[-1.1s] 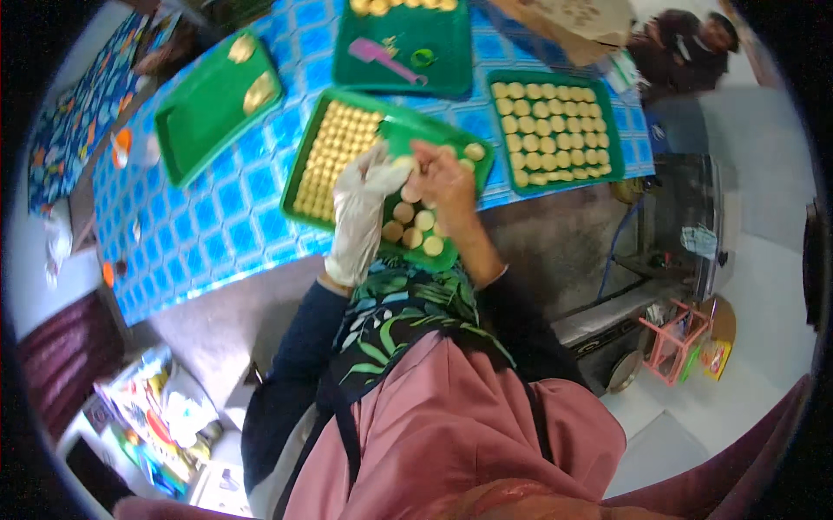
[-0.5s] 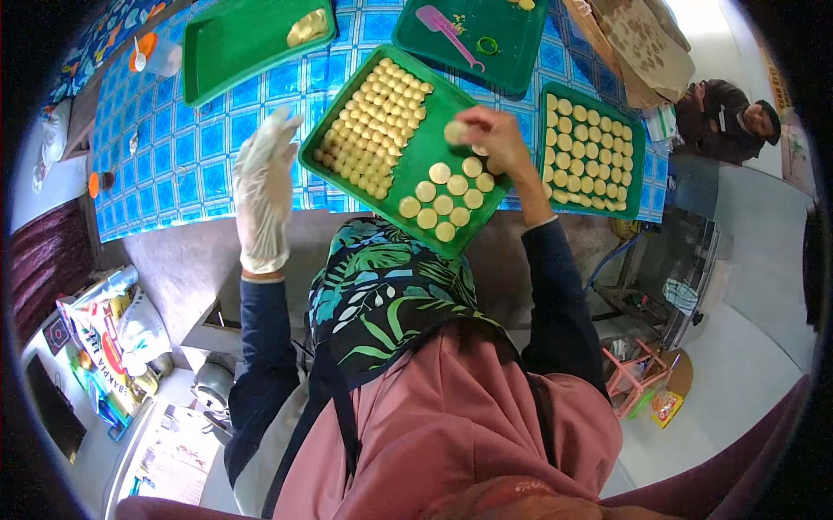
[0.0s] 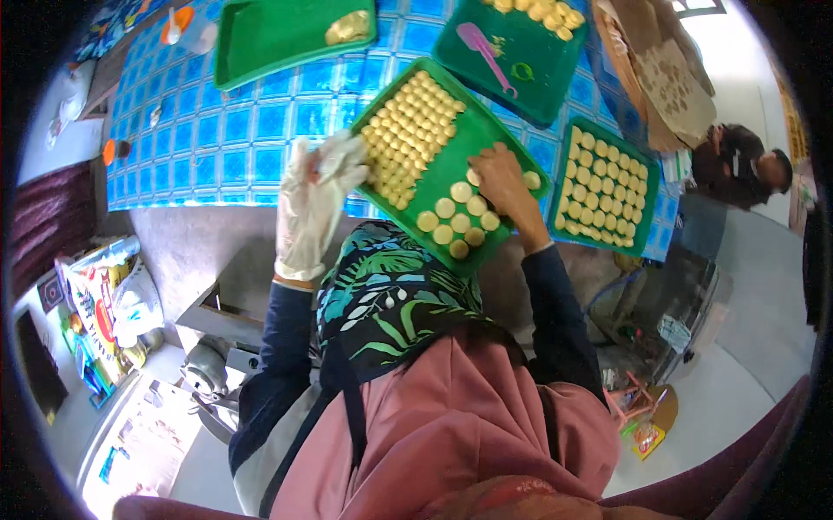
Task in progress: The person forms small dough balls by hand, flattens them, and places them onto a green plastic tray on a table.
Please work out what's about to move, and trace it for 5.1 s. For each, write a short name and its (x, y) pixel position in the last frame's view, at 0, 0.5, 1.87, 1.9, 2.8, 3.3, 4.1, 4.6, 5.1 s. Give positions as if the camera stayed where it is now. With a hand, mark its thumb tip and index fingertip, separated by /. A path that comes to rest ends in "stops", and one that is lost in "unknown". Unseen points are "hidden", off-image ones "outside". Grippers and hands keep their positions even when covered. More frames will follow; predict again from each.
small clear plastic sheet: (341, 156) (332, 178) hidden hidden hidden hidden (436, 159) (459, 147) (454, 153)
left hand: (302, 144)/(343, 137) (332, 159)/(356, 161) (379, 190)/(395, 171) (381, 191)/(396, 172) (395, 231)/(388, 221) (382, 229)/(376, 220) (456, 180)/(438, 153) (479, 166)/(460, 133) (474, 172)/(460, 140)
right hand: (478, 173)/(470, 165) (464, 120)/(463, 110) (472, 130)/(458, 117) (475, 132)/(462, 120) (471, 144)/(461, 141) (434, 115)/(408, 112) (471, 110)/(451, 105) (483, 142)/(463, 125) (482, 142)/(456, 135)

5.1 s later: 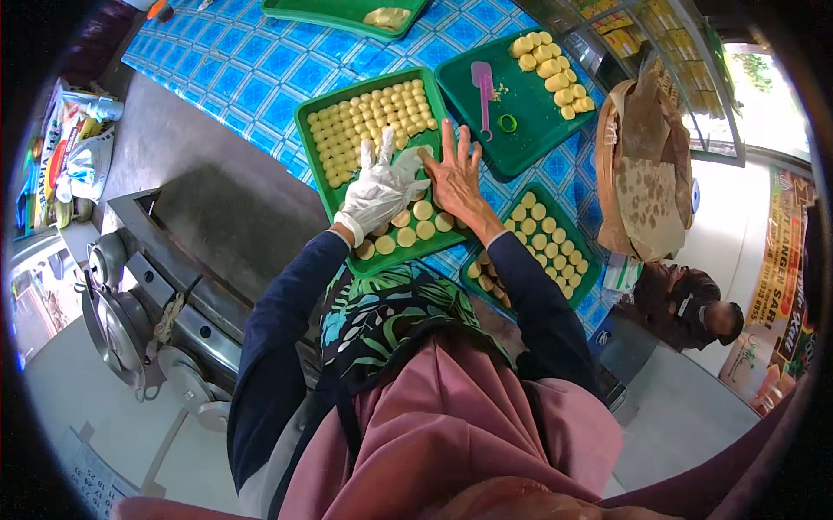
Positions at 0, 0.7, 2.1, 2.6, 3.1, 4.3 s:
thick yellow filling disc: hidden hidden (530, 65) (534, 71) (519, 91) (513, 97)
small clear plastic sheet: (409, 164) (373, 174) (386, 170) (393, 168) (394, 160) (390, 160)
left hand: (418, 189)/(420, 156) (389, 185)/(391, 163) (396, 171)/(392, 169) (411, 169)/(403, 161) (415, 160)/(403, 162) (406, 164)/(401, 155)
right hand: (440, 169)/(421, 152) (425, 169)/(406, 150) (521, 69)/(539, 71) (530, 69)/(545, 67) (509, 93)/(525, 84) (509, 102)/(512, 86)

